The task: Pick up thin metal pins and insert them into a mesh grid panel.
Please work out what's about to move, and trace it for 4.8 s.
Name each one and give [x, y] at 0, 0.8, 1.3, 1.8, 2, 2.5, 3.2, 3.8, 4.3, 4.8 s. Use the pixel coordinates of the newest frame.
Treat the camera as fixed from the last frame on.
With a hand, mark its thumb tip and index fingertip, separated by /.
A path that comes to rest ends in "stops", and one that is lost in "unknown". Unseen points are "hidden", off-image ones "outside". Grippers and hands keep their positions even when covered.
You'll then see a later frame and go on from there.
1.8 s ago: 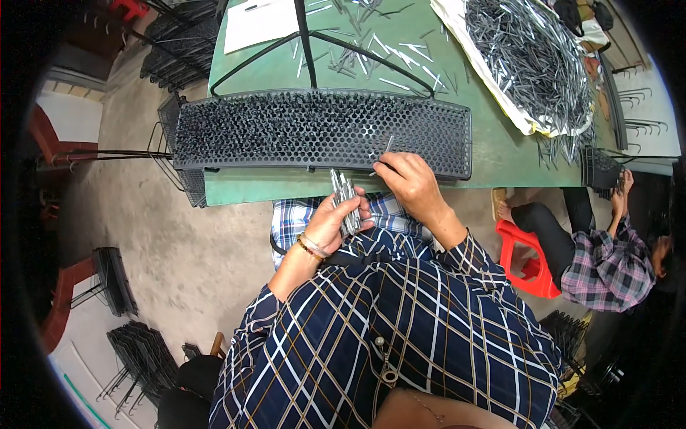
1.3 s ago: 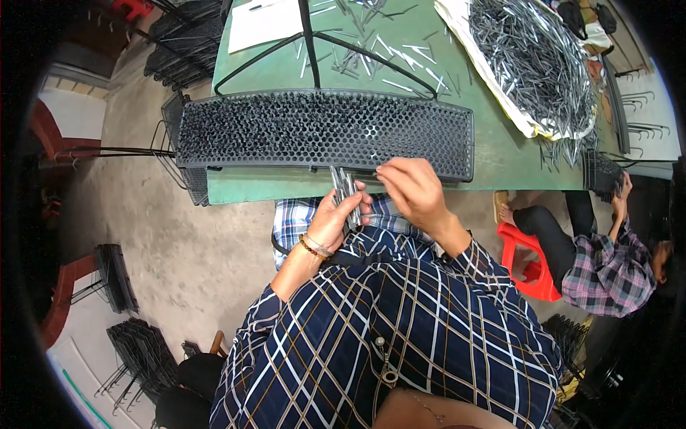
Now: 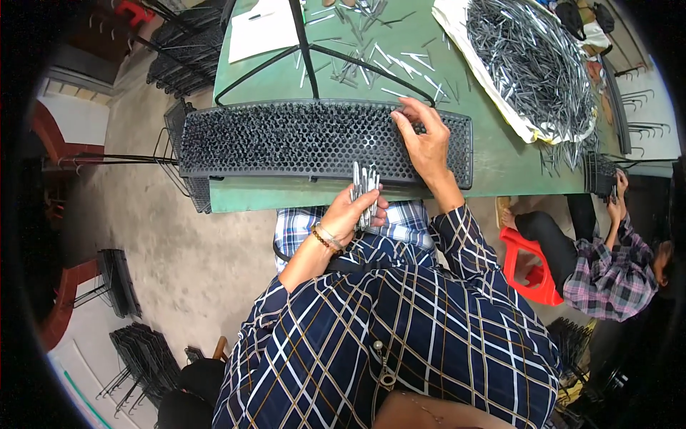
small pinch of metal pins: hidden hidden hidden hidden hidden hidden [385, 180] [391, 132] hidden hidden
right hand: [398, 117]/[404, 100] [393, 128]/[395, 118] [399, 149]/[397, 150] [419, 111]/[418, 106] [406, 118]/[408, 113] [405, 122]/[409, 116] [391, 165]/[387, 163] [391, 123]/[393, 116] [387, 129]/[389, 119] [386, 134]/[386, 123]

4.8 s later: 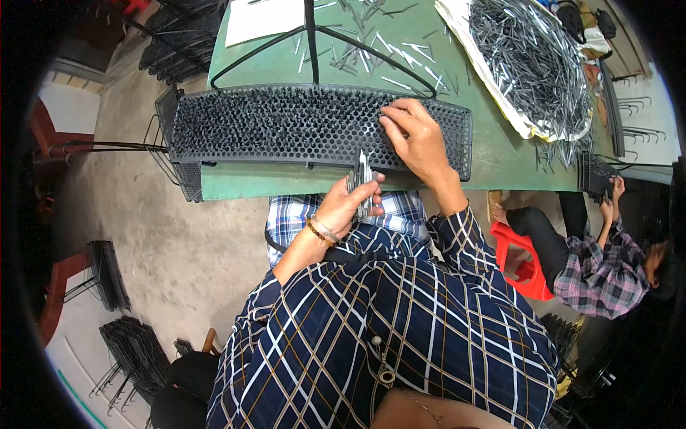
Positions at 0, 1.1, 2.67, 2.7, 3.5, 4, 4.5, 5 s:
bundle of thin metal pins: [362, 186] [361, 186] hidden hidden [357, 185] stops
small pinch of metal pins: hidden hidden hidden hidden [369, 158] [367, 120] hidden hidden
right hand: [386, 123]/[387, 112] [396, 115]/[389, 111] [380, 128]/[377, 116] [380, 127]/[377, 116] [376, 139]/[375, 134] [368, 114]/[366, 105] [346, 125]/[345, 116] [360, 151]/[358, 156]

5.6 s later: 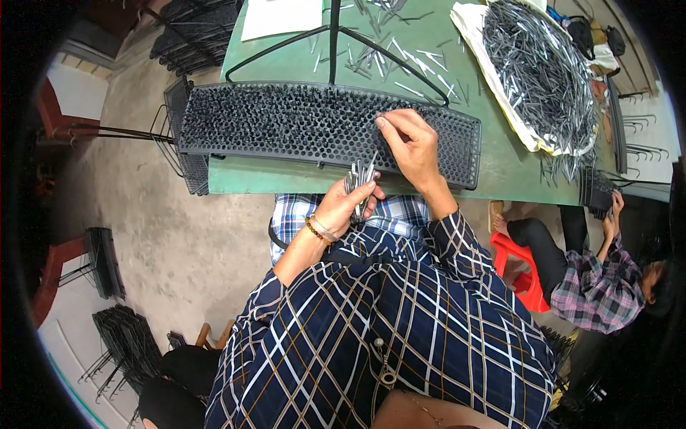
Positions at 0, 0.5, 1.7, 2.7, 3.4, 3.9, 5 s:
right hand: [384, 123]/[384, 116] [376, 133]/[379, 124] [374, 130]/[377, 123] [382, 122]/[383, 116] [380, 135]/[377, 129] [380, 135]/[377, 133] [371, 164]/[370, 166]

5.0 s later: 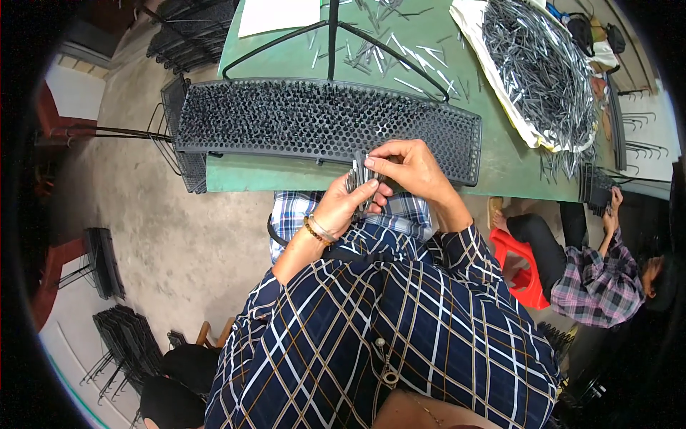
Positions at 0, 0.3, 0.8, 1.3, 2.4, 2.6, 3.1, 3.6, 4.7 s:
small pinch of metal pins: hidden [377, 152] [377, 129] hidden hidden hidden hidden hidden hidden
small pinch of metal pins: hidden hidden hidden hidden hidden [366, 149] [354, 125] hidden hidden
right hand: [372, 161]/[371, 163] [385, 136]/[380, 135] [392, 120]/[390, 111] [391, 123]/[393, 116] [362, 152]/[360, 152] [368, 133]/[367, 135] [358, 111]/[359, 107] [357, 116]/[356, 109] [365, 168]/[365, 170]

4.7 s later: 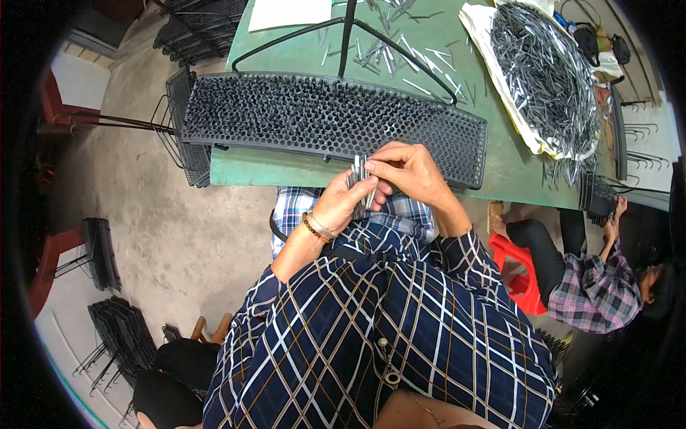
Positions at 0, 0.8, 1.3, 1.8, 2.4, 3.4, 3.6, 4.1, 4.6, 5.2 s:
bundle of thin metal pins: [361, 183] [357, 183] [359, 184] [360, 185] [360, 185] [359, 186] [356, 183] [352, 182] [352, 184] [347, 185]
left hand: [375, 178]/[383, 179] [371, 174]/[381, 174] [372, 176]/[381, 176] [373, 178]/[382, 177] [374, 182]/[382, 177] [372, 179]/[380, 174] [370, 176]/[377, 172] [366, 175]/[374, 171] [365, 178]/[370, 176] [362, 179]/[368, 174]
right hand: [372, 167]/[371, 169] [384, 116]/[382, 110] [381, 122]/[379, 114] [372, 140]/[372, 130] [376, 133]/[376, 124] [365, 136]/[362, 125] [370, 136]/[369, 123] [365, 125]/[365, 123] [343, 127]/[345, 121] [343, 135]/[345, 122]

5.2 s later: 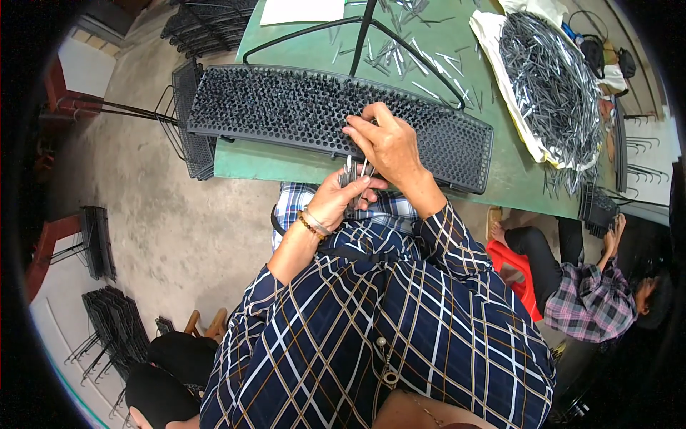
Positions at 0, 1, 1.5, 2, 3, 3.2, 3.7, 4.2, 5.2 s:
small pinch of metal pins: hidden hidden [364, 161] [361, 140] hidden hidden hidden hidden hidden
small pinch of metal pins: hidden hidden hidden hidden hidden hidden [370, 172] [379, 134] hidden
right hand: [351, 133]/[354, 120] [365, 133]/[366, 126] [368, 141]/[372, 131] [365, 130]/[363, 126] [354, 138]/[357, 127] [357, 138]/[359, 125] [372, 156]/[371, 162] [385, 124]/[385, 120] [371, 138]/[376, 130]

